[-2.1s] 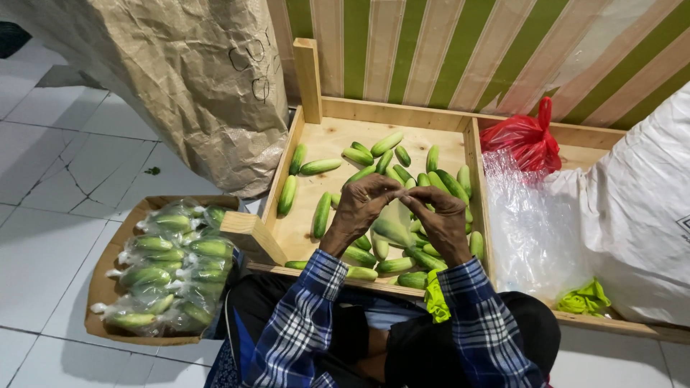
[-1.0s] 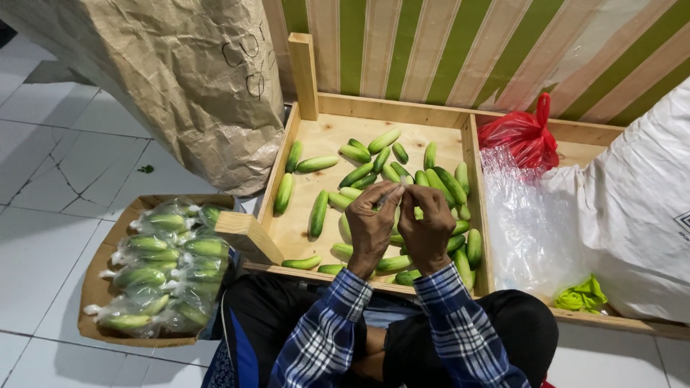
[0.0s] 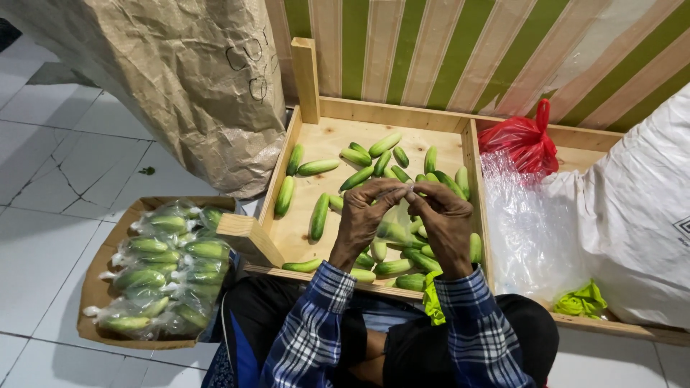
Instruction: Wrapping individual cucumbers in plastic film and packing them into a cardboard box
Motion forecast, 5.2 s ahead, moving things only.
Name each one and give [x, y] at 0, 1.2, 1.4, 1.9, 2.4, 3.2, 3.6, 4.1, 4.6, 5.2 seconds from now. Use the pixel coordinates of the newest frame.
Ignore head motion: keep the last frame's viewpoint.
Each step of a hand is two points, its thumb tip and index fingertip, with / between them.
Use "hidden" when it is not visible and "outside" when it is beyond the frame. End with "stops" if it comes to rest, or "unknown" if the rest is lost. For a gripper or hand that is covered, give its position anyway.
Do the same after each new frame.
cucumber in clear plastic bag: [395, 226] [397, 226] [398, 227] [400, 224] [405, 227] [392, 232] [384, 237] [390, 232] [380, 238] [393, 221]
left hand: [408, 190]/[409, 187] [403, 186]/[405, 184] [404, 185]/[408, 184] [408, 192]/[402, 186] [401, 205]/[409, 191] [400, 195]/[409, 205] [404, 194]/[405, 212] [397, 190]/[399, 209] [392, 200]/[396, 214] [382, 215]/[405, 226]
right hand: [404, 192]/[409, 183] [411, 195]/[408, 188] [413, 193]/[422, 176] [415, 191]/[419, 189] [410, 195]/[407, 187] [406, 192]/[405, 186] [401, 195]/[396, 192] [405, 197]/[398, 194] [398, 199]/[393, 194] [397, 205]/[399, 200]

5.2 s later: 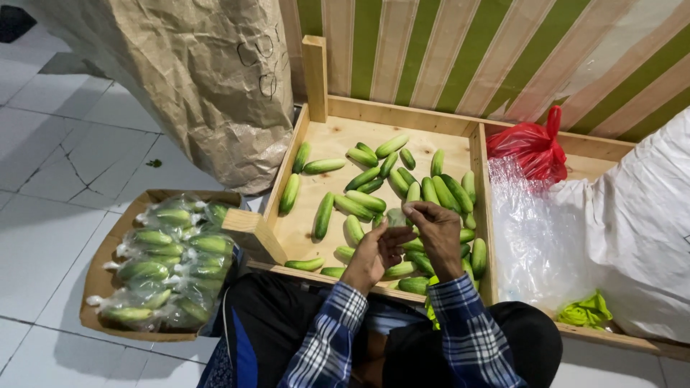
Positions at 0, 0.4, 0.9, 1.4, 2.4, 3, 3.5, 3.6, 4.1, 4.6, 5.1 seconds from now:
cucumber in clear plastic bag: [398, 224] [385, 224] [384, 239] [392, 242] [397, 239] [400, 243] [393, 242] [392, 242] [394, 239] [398, 233] [405, 234]
left hand: [387, 217]/[410, 230] [389, 215]/[397, 214] [379, 229]/[378, 230] [386, 232]/[391, 223] [396, 221]/[398, 218] [395, 220]/[396, 217] [387, 224]/[385, 223] [386, 226]/[384, 225] [389, 226]/[389, 222] [391, 218]/[398, 213] [401, 214]/[398, 211]
right hand: [403, 208]/[405, 203] [403, 229]/[403, 225] [388, 244]/[390, 239] [399, 231]/[395, 229] [402, 214]/[400, 208] [398, 214]/[403, 213] [390, 230]/[389, 217] [389, 233]/[389, 220] [393, 228]/[390, 221] [401, 219]/[398, 216] [406, 220]/[403, 218]

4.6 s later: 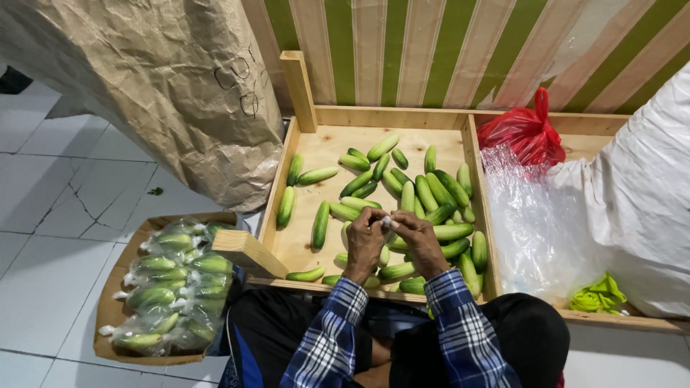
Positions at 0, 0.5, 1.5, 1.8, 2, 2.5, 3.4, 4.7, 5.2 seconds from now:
cucumber in clear plastic bag: [389, 236] [394, 237] [404, 233] [400, 230] [396, 232] [396, 239] [394, 236] [377, 227] [354, 223]
left hand: [380, 222]/[387, 217] [388, 217]/[385, 215] [403, 218]/[403, 211] [392, 213]/[396, 213] [389, 213]/[391, 212] [386, 215]/[387, 216] [377, 212]/[380, 215] [355, 211]/[356, 214] [323, 204]/[323, 206]
right hand: [390, 222]/[387, 219] [393, 223]/[390, 221] [411, 216]/[402, 213] [401, 212]/[393, 210] [393, 210]/[389, 213] [391, 207]/[389, 217] [394, 205]/[394, 210] [370, 239]/[376, 216] [360, 236]/[363, 215]

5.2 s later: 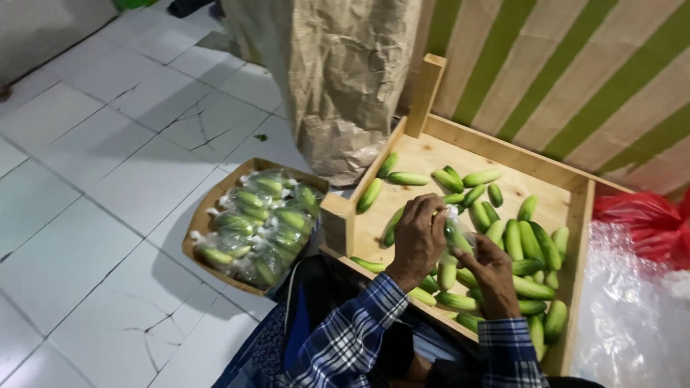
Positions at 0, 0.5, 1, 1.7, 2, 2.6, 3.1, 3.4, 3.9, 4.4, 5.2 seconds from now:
cucumber in clear plastic bag: [457, 237] [379, 218] [266, 227] [274, 210] [282, 203] [290, 201] [293, 202] [296, 208] stops
left hand: [447, 207]/[444, 210] [345, 185]/[349, 183] [232, 205]/[233, 207] [253, 200]/[254, 203] [265, 197]/[264, 199] [275, 194]/[273, 193] [288, 208]/[280, 200] [281, 211]/[274, 202] [276, 196]/[276, 197] [371, 235]/[375, 239] [450, 259]/[450, 256]
right hand: [453, 251]/[462, 233] [407, 228]/[414, 212] [301, 219]/[303, 217] [279, 220]/[300, 206] [281, 215]/[305, 202] [282, 217]/[297, 207] [287, 223]/[299, 210] [295, 228]/[299, 222] [296, 236]/[297, 228] [383, 268]/[374, 263] [458, 269]/[454, 267]

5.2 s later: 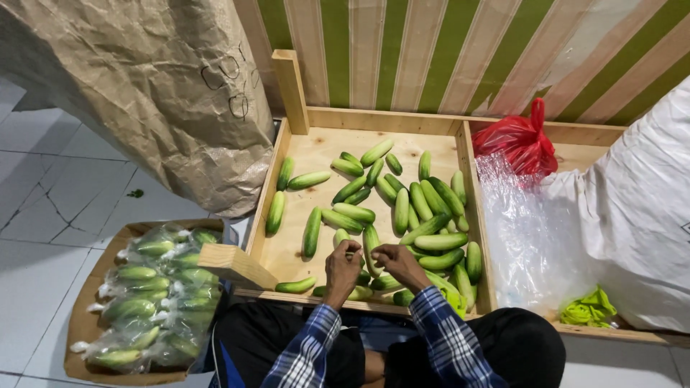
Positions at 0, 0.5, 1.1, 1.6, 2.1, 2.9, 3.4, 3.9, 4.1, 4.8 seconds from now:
dark green cucumber: [358, 196] [358, 196] [358, 196] [358, 196] [359, 213] [386, 213] [379, 226] [371, 239] [366, 243] [387, 275]
lime green cloth: [452, 299] [452, 299] [452, 299] [452, 299] [452, 299] [452, 299] [452, 299] [437, 300] [449, 272] [386, 249]
left hand: [360, 250]/[360, 246] [337, 226]/[339, 220] [355, 216]/[359, 199] [354, 214]/[354, 196] [361, 212]/[360, 209] [379, 212]/[374, 197] [376, 227]/[352, 205] [359, 235]/[357, 211] [355, 240]/[360, 216] [379, 263]/[382, 236]
right hand: [372, 255]/[369, 253] [380, 222]/[378, 219] [373, 207]/[369, 193] [363, 205]/[355, 191] [367, 211]/[364, 205] [390, 222]/[394, 210] [424, 258]/[430, 243] [443, 301]/[446, 283] [465, 267]/[459, 262] [398, 256]/[402, 218]

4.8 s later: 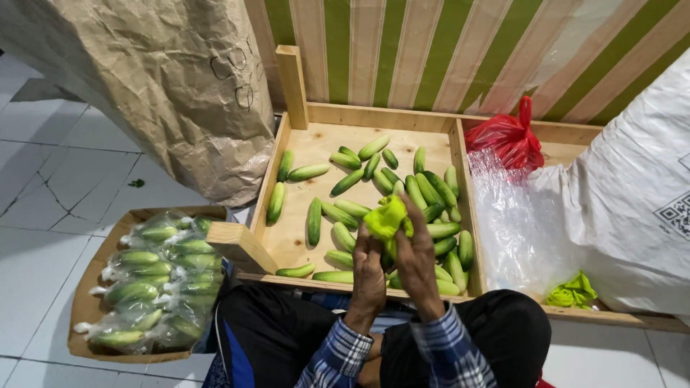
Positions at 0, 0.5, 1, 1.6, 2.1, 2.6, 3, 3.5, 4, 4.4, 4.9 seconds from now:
dark green cucumber: [386, 250] [386, 250] [353, 242] hidden hidden hidden [382, 260] [372, 260] [363, 259] [357, 259] [375, 266]
lime green cloth: [387, 219] [386, 216] [398, 259] [351, 256] [351, 245] [354, 243] [394, 234] [378, 239] [362, 265] [423, 236] [381, 231]
left hand: [379, 236]/[381, 213] [378, 235]/[376, 210] [353, 230]/[352, 218] [358, 239]/[378, 225] [361, 240]/[373, 229] [375, 244]/[381, 236] [383, 224]/[392, 222] [379, 236]/[386, 225] [363, 241]/[372, 233] [352, 238]/[361, 229] [376, 233]/[383, 228]
right hand: [397, 229]/[401, 193] [391, 211]/[388, 199] [412, 259]/[416, 241] [361, 267]/[353, 239] [370, 250]/[366, 225] [363, 251]/[361, 221] [404, 239]/[408, 218] [382, 241]/[381, 217] [365, 280]/[365, 252] [428, 228]/[431, 224] [386, 235]/[387, 210]

